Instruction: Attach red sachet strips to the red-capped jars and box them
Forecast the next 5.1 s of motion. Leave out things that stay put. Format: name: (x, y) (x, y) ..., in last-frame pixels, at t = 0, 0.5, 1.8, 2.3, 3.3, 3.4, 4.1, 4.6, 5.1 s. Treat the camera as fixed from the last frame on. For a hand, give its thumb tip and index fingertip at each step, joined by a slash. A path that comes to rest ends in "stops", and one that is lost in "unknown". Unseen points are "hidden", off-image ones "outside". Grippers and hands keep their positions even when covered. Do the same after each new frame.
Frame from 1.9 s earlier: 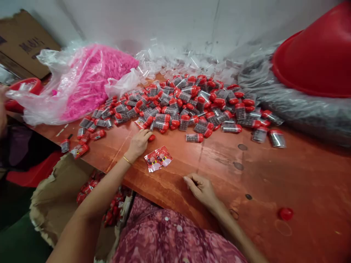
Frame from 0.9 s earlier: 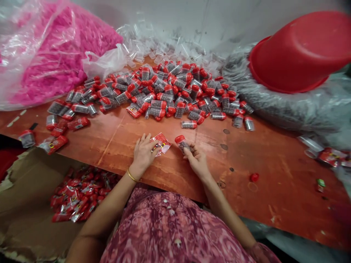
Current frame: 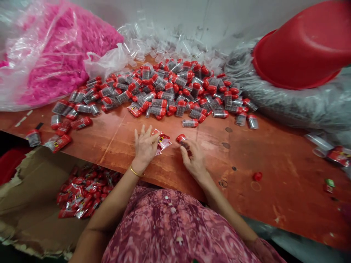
red-capped clear jar: (183, 142) (179, 135) (186, 142) (177, 158) (169, 150) (169, 150) (167, 148) (165, 151) (159, 145)
left hand: (159, 137)/(161, 133) (163, 137)/(165, 130) (156, 135)/(157, 141) (165, 143)/(163, 146) (169, 145)/(171, 143) (168, 143)/(171, 142) (166, 142)/(171, 142) (164, 140)/(166, 139) (166, 146)/(169, 146)
right hand: (181, 147)/(180, 141) (170, 138)/(165, 139) (186, 147)/(183, 143) (178, 159)/(176, 160) (169, 151)/(167, 151) (168, 152)/(167, 151) (167, 150)/(165, 151) (166, 154)/(163, 151) (161, 154)/(169, 159)

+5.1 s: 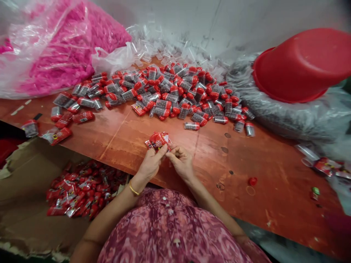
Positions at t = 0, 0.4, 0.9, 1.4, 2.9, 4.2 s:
red-capped clear jar: (163, 145) (75, 166) hidden hidden hidden hidden
red-capped clear jar: (191, 126) (189, 126) (187, 139) (188, 137) (186, 151) (174, 148)
stack of red printed sachet sleeves: (157, 140) (158, 144) (163, 142) (164, 136) (163, 140) (159, 137)
left hand: (171, 145)/(172, 146) (83, 166)/(79, 170) (165, 140)/(163, 135) (165, 139)/(163, 129) (164, 136)/(164, 141) (168, 140)/(170, 141)
right hand: (165, 154)/(171, 159) (187, 128)/(189, 124) (178, 148)/(180, 143) (169, 134)/(167, 141) (187, 157)/(186, 146) (173, 153)/(176, 141)

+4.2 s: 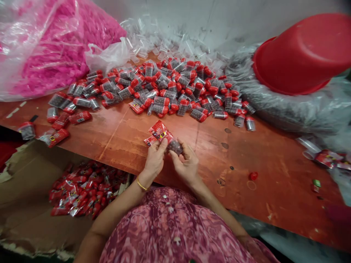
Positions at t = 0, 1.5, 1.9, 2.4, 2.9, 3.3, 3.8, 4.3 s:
red-capped clear jar: (173, 145) (68, 184) hidden hidden hidden hidden hidden hidden
red-capped clear jar: (198, 115) (189, 119) (184, 145) (182, 144) (190, 141) (190, 141) (191, 144) (187, 155)
stack of red printed sachet sleeves: (158, 134) (158, 142) (163, 139) (163, 139) (164, 135) (158, 139) stops
left hand: (167, 138)/(169, 138) (75, 179)/(69, 176) (164, 143)/(163, 135) (162, 136)/(165, 136) (165, 138)/(166, 138) (165, 142)/(163, 144) (166, 133)/(164, 138) (167, 136)/(166, 142)
right hand: (172, 151)/(175, 138) (187, 123)/(188, 116) (184, 151)/(180, 142) (174, 143)/(171, 140) (170, 137)/(168, 144) (166, 142)/(165, 152) (188, 147)/(197, 141) (192, 156)/(191, 152)

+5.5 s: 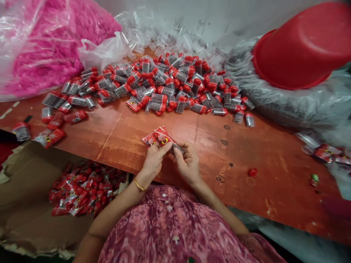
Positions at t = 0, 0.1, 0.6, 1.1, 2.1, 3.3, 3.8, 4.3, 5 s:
red-capped clear jar: (175, 147) (172, 145) (147, 140) hidden hidden hidden hidden hidden hidden
red-capped clear jar: (199, 109) (199, 109) (199, 109) (185, 129) (186, 137) (186, 137) (186, 137) (184, 139) (184, 154)
left hand: (174, 143)/(169, 142) (172, 140)/(167, 139) (153, 147)/(152, 146) unknown
right hand: (175, 148)/(176, 145) (175, 149)/(175, 146) (166, 134)/(170, 135) (184, 132)/(184, 126) (173, 145)/(170, 142) (173, 136)/(170, 143) (168, 139)/(165, 146) (183, 141)/(188, 142) (185, 155)/(185, 152)

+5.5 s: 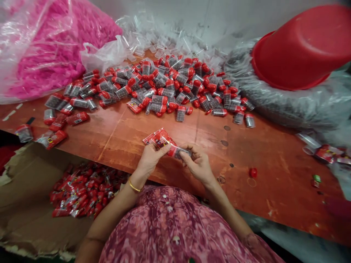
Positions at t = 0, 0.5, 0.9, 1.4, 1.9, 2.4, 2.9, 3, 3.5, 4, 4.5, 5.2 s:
red-capped clear jar: (178, 152) (175, 145) (167, 144) (119, 149) hidden hidden hidden hidden hidden hidden hidden hidden
red-capped clear jar: (180, 113) (180, 113) (180, 113) (180, 113) (177, 132) (180, 136) (181, 135) (181, 135) (181, 135) (181, 136) (183, 144) (181, 156)
stack of red printed sachet sleeves: (158, 139) (156, 136) (155, 135) (156, 141) (156, 141) (163, 137) (163, 136) (162, 133) (158, 137) stops
left hand: (172, 144)/(169, 142) (170, 138)/(168, 140) (168, 139)/(167, 140) (130, 153)/(131, 154) (132, 150)/(132, 145) (163, 138)/(166, 137) (162, 137)/(163, 132) (163, 139)/(161, 132) (166, 140)/(164, 140) (158, 133)/(158, 136) (158, 133)/(158, 136) (162, 138)/(162, 141)
right hand: (180, 151)/(180, 149) (173, 144)/(174, 143) (174, 146)/(172, 147) (168, 127)/(171, 127) (177, 137)/(175, 128) (177, 143)/(175, 138) (167, 136)/(164, 137) (168, 135)/(166, 141) (167, 140)/(166, 148) (180, 137)/(184, 137) (184, 148)/(186, 146) (181, 153)/(180, 153)

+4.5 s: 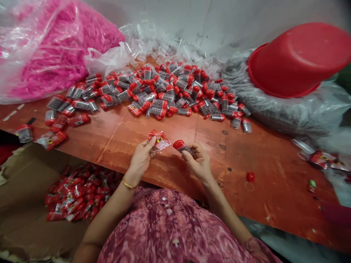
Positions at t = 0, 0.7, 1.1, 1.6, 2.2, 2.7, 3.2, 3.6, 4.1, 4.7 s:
red-capped clear jar: (183, 148) (180, 159) (179, 159) (178, 158) (180, 158) (178, 151) stops
left hand: (159, 136)/(158, 139) (162, 141)/(162, 144) (164, 142)/(163, 146) (164, 140)/(165, 145) (167, 143)/(165, 144) (169, 144)/(167, 144) (172, 146)/(171, 150) (168, 144)/(169, 147) stops
right hand: (183, 151)/(185, 149) (181, 156)/(180, 156) (180, 158)/(180, 158) (178, 157)/(179, 156) (181, 155)/(181, 155) (181, 151)/(179, 147) (176, 149)/(175, 154) (181, 152)/(174, 153) (175, 153)/(174, 152) (176, 152)/(176, 149)

